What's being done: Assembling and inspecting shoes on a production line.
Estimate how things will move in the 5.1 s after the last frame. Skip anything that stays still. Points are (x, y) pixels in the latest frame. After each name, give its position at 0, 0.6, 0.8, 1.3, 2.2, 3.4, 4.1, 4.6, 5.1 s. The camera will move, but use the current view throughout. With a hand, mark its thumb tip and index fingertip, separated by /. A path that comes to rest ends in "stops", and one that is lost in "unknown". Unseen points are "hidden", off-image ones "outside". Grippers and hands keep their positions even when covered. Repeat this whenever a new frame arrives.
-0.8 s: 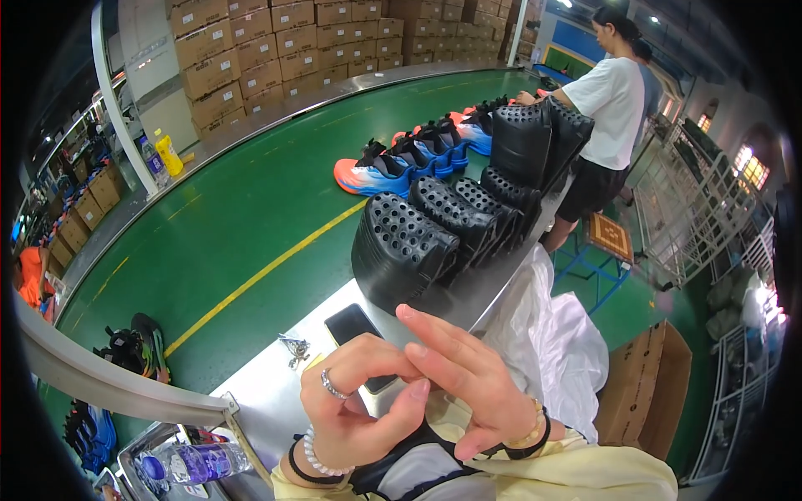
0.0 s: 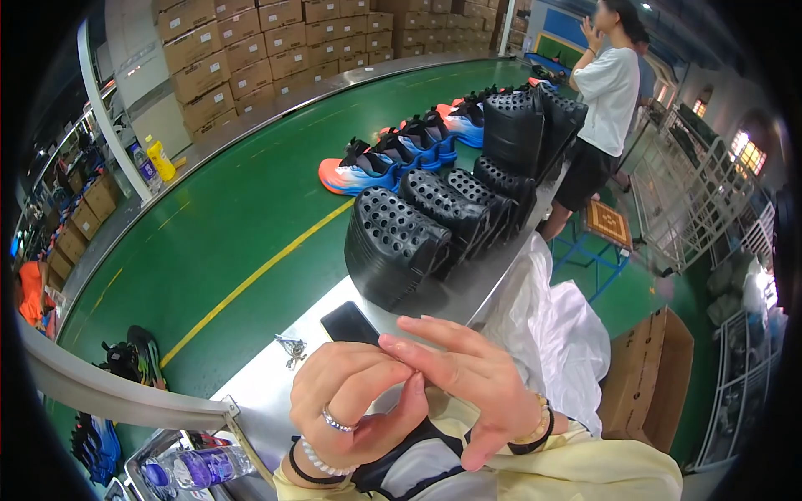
left hand: (411, 371)/(404, 366) (415, 363)/(416, 356) (408, 356)/(420, 347) (398, 353)/(402, 354) (403, 357)/(406, 347) (392, 350)/(395, 345) (410, 349)/(415, 345) (417, 375)/(413, 345) (402, 338)/(384, 330)
right hand: (456, 476)/(401, 339) (450, 477)/(416, 334) (423, 456)/(422, 325) (427, 455)/(412, 324) (432, 456)/(415, 329) (407, 424)/(414, 328) (450, 435)/(423, 326) (414, 439)/(412, 338) (453, 399)/(419, 300)

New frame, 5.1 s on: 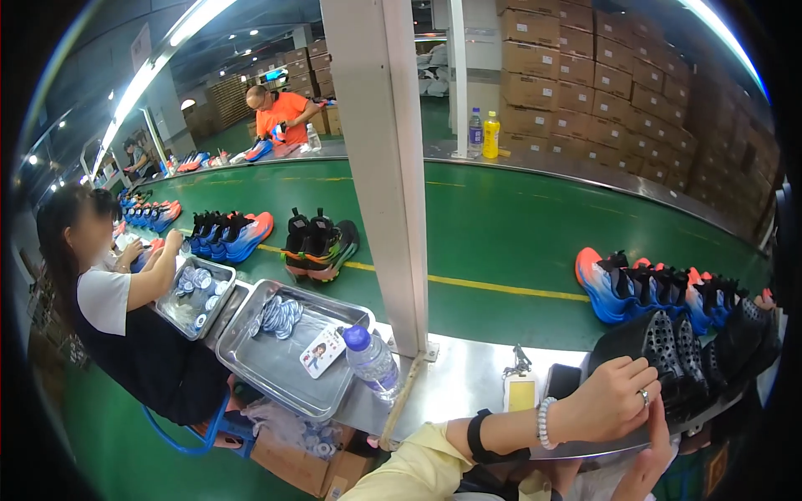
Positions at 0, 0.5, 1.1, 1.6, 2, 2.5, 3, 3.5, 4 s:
left hand: (641, 411)/(645, 397) (641, 420)/(646, 408) (633, 429)/(644, 416) (639, 412)/(653, 406) (637, 418)/(654, 410) (637, 421)/(654, 412) (635, 412)/(648, 402) (643, 428)/(652, 413) (642, 427)/(652, 416)
right hand: (653, 453)/(658, 398) (655, 446)/(657, 406) (652, 450)/(645, 416) (655, 470)/(668, 398) (614, 486)/(660, 400) (606, 494)/(659, 401) outside/(659, 398) (630, 500)/(655, 398) (611, 473)/(656, 399)

